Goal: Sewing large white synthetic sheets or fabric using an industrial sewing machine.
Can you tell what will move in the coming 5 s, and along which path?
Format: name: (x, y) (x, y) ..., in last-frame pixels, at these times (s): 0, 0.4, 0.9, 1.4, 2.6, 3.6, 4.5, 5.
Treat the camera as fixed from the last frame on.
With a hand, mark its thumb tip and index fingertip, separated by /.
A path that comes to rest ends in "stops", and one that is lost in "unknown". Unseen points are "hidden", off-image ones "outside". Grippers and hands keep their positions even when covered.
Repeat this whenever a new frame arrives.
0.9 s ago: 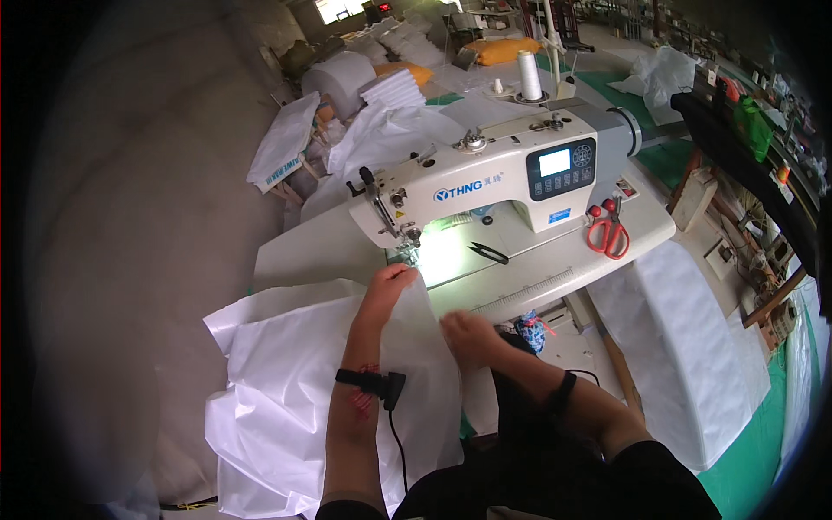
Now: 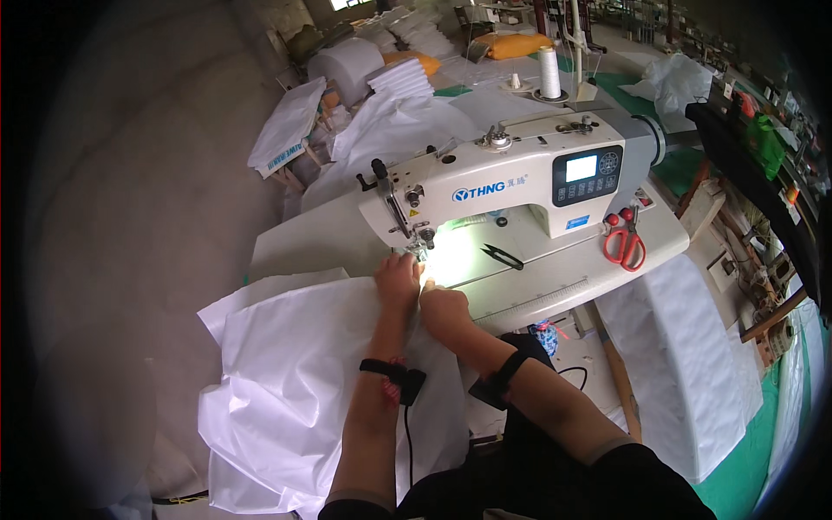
large white synthetic sheet: (316, 387) (317, 383) (319, 380) (319, 379) (322, 385) (331, 356) (314, 368) (305, 401)
left hand: (424, 270)/(415, 268) (427, 281)/(426, 271) (421, 279)/(420, 271) (437, 288)/(430, 275) (435, 301)/(428, 284) (328, 354)/(313, 342) (309, 334)/(297, 313) (397, 446)/(376, 435)
right hand: (430, 303)/(431, 298) (428, 300)/(428, 301) (427, 297)/(429, 295) (446, 296)/(448, 295) (435, 230)/(443, 248) (419, 406)/(412, 383) (395, 447)/(395, 426) (411, 426)/(408, 431)

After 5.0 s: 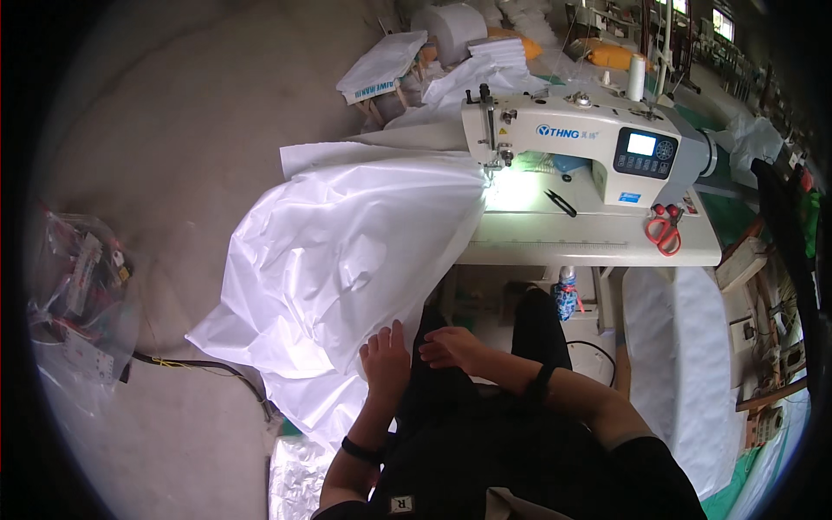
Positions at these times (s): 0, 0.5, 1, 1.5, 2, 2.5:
large white synthetic sheet: (345, 273) (332, 292) (345, 297) (355, 284) (352, 294) (352, 297)
left hand: (412, 345)/(397, 327) (412, 374)/(405, 369) (437, 417)/(429, 416) (351, 357)/(347, 353) (377, 383)/(360, 371) (325, 399)/(328, 400)
right hand: (432, 331)/(425, 339) (414, 330)/(420, 335) (443, 346)/(437, 344) (463, 356)/(460, 359) (414, 340)/(412, 345) (436, 365)/(436, 372)

